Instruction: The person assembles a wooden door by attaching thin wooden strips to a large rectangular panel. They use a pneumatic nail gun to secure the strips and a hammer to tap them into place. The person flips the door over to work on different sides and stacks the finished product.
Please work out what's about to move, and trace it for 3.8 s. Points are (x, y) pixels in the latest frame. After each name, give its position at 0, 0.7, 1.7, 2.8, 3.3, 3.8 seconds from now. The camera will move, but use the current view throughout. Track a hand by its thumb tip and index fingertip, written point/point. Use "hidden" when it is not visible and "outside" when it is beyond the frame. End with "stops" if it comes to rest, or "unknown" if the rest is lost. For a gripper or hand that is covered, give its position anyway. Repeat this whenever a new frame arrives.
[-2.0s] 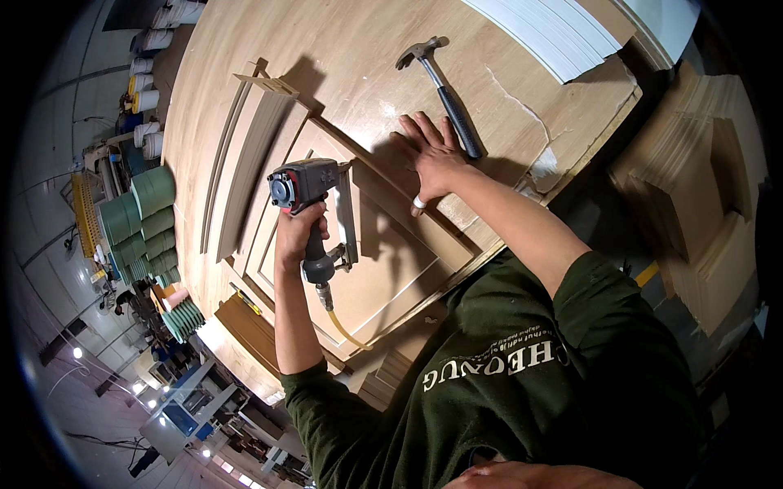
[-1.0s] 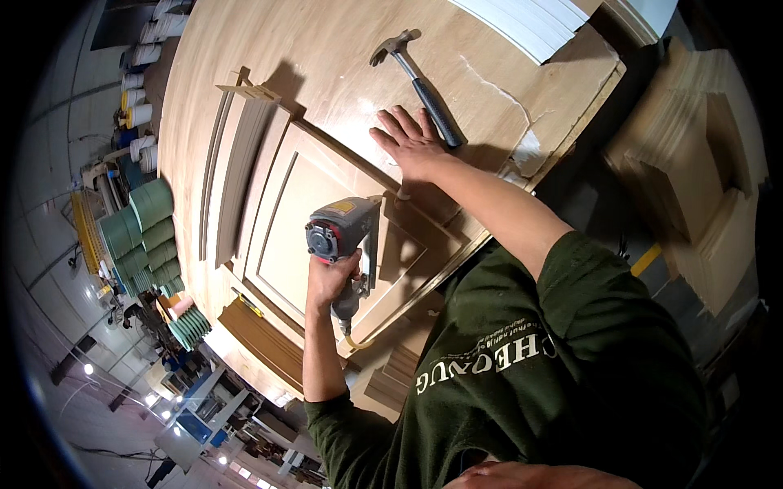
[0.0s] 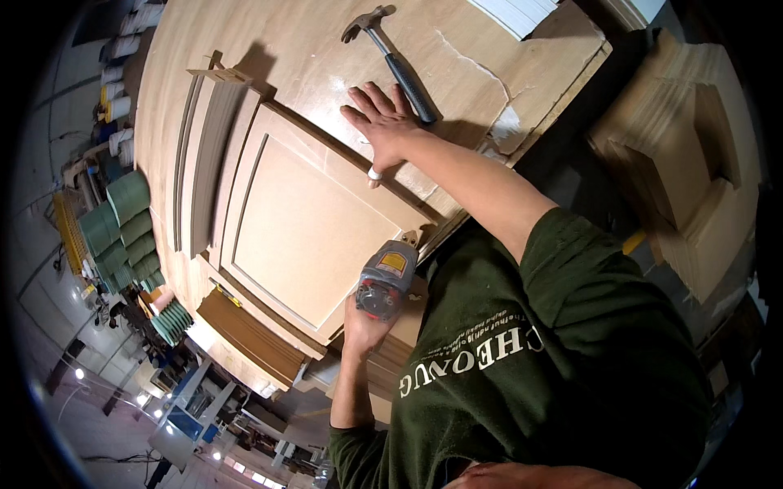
gray pneumatic nail gun: (384, 284) (388, 274) (341, 333) (271, 399) (280, 398) (280, 398)
framed wooden door panel: (312, 226) (312, 226) (312, 226) (314, 223) (315, 213) (295, 228)
left hand: (398, 303)/(387, 281) (399, 294)/(390, 277) (382, 298)/(366, 281) (276, 305)/(263, 317) (289, 269)/(283, 275) (285, 300)/(276, 303)
right hand: (379, 182)/(347, 105) (380, 181)/(348, 105) (389, 173)/(355, 98) (411, 155)/(410, 124) (397, 139)/(405, 111) (410, 133)/(417, 104)

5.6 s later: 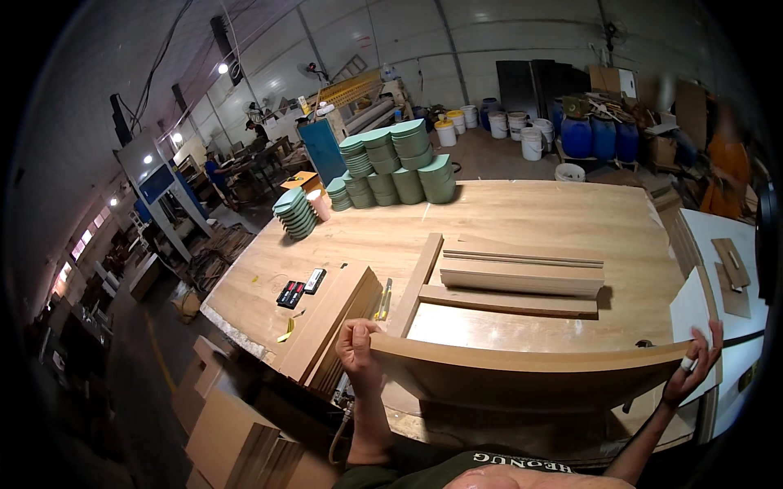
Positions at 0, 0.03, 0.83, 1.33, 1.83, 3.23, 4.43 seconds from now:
framed wooden door panel: (520, 381) (519, 382) (512, 368) (510, 371) (479, 385) (417, 364) (540, 378)
left hand: (359, 326)/(371, 328) (360, 326)/(370, 327) (375, 335)/(375, 331) (354, 338)/(352, 323) (369, 348)/(370, 339) (396, 348)/(391, 339) (350, 345)/(345, 327)
right hand: (697, 345)/(698, 329) (690, 349)/(691, 333) (671, 345)/(673, 341) (689, 352)/(698, 339) (688, 356)/(697, 344) (734, 336)/(733, 322) (688, 354)/(687, 347)

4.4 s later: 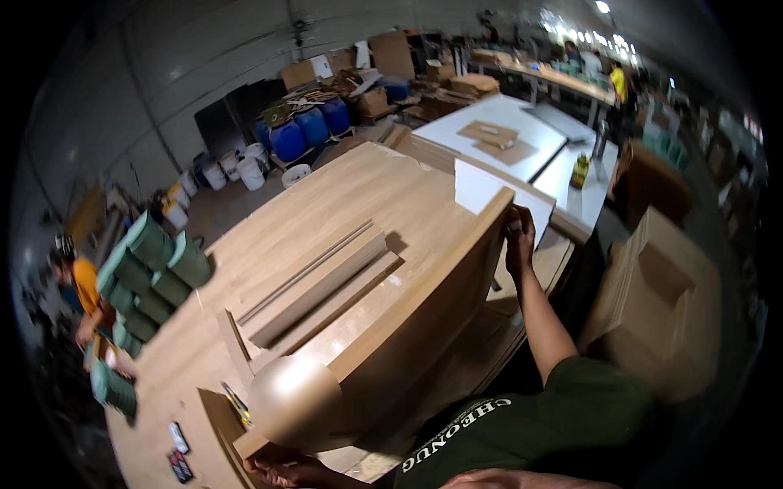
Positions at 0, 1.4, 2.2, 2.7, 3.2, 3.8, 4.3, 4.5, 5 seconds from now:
framed wooden door panel: (410, 342) (411, 324) (409, 250) (372, 239) (388, 225) (418, 271) (408, 284) (407, 283) (397, 273)
claw hammer: (494, 284) (494, 284) (481, 274) (473, 267) (441, 322) outside (170, 378) (175, 370) (116, 331)
left hand: (257, 467)/(237, 456) (238, 457)/(212, 440) (322, 463)/(315, 463) (467, 306)/(464, 315) (456, 316)/(455, 323) outside (189, 419)/(161, 362) (181, 407)/(156, 347) (140, 400)/(113, 324)
right hand: (508, 212)/(501, 209) (480, 262)/(467, 254) (313, 242)/(306, 191) (219, 319)/(211, 283) (242, 233)/(249, 236) (295, 323)/(254, 304) stops

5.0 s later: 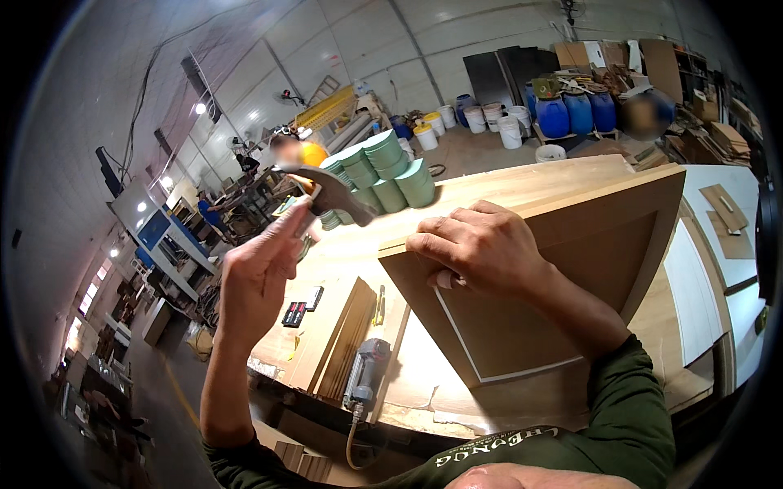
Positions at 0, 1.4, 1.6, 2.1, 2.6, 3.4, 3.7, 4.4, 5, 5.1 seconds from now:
claw hammer: (308, 214) (324, 228) (343, 249) (324, 228) (319, 214) (354, 244) (346, 235) (331, 222) (301, 212) (309, 221)
left hand: (298, 254)/(308, 210) (305, 258)/(314, 213) (318, 266)/(331, 228) (304, 256)/(313, 212) (315, 258)/(328, 214) (328, 261)/(342, 219) (329, 260)/(345, 220) (319, 253)/(334, 213) (292, 251)/(301, 211) (303, 255)/(313, 219)
right hand: (438, 273)/(418, 241) (436, 281)/(416, 246) (436, 280)/(416, 245) (437, 280)/(419, 246) (433, 280)/(433, 237) (435, 279)/(437, 239) (435, 279)/(436, 239) (437, 279)/(438, 238) (439, 277)/(414, 247) (439, 275)/(413, 247)

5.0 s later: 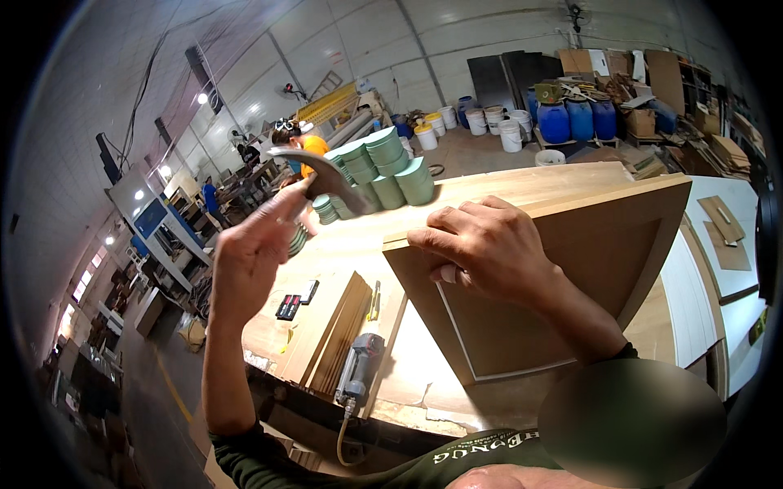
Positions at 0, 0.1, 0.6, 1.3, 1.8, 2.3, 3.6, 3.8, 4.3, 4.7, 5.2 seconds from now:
framed wooden door panel: (533, 293) (530, 294) (532, 293) (534, 292) (534, 292) (534, 294) (511, 318) (501, 315) (471, 326) (493, 328) (504, 328)
claw hammer: (306, 196) (315, 204) (336, 225) (334, 226) (296, 186) (355, 227) (563, 395) hidden hidden hidden (572, 391)
left hand: (293, 237)/(304, 197) (303, 242)/(315, 206) (315, 247)/(330, 208) (314, 241)/(331, 206) (294, 225)/(302, 183) (325, 245)/(345, 208) (538, 400)/(545, 389) (477, 410)/(481, 407) (368, 356)/(341, 348) (376, 345)/(358, 330) (387, 351)/(368, 345)
right hand: (439, 269)/(416, 238) (439, 267)/(415, 238) (436, 262)/(415, 237) (435, 258)/(420, 236) (438, 267)/(427, 227) (437, 266)/(440, 224) (467, 261)/(434, 232) (486, 241)/(480, 181) (628, 180)/(643, 157) (630, 243)/(644, 221) (651, 238)/(663, 216)

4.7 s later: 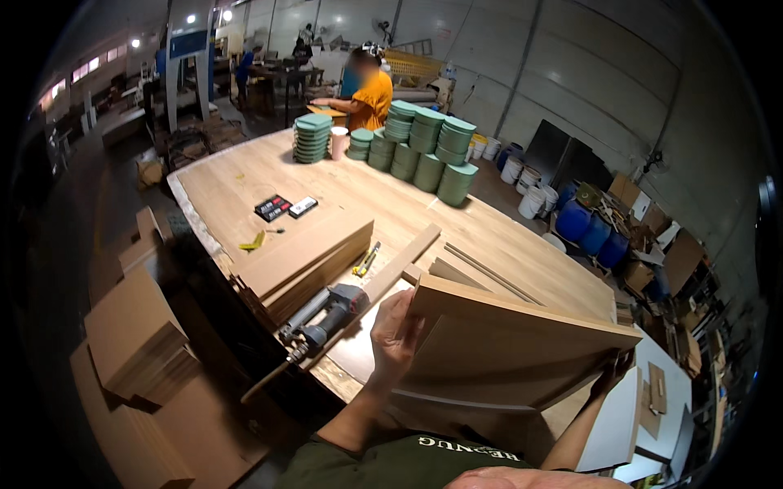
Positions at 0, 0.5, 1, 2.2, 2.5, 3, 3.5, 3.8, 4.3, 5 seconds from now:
framed wooden door panel: (504, 355) (503, 359) (509, 364) (563, 427) outside hidden hidden outside hidden outside
left hand: (420, 316)/(413, 290) (430, 328)/(421, 312) (438, 332)/(430, 303) (503, 389)/(499, 384) (541, 439)/(539, 432) outside unknown
right hand: (616, 353)/(630, 345) (629, 360)/(642, 351) (627, 370)/(641, 360) outside/(592, 485) unknown

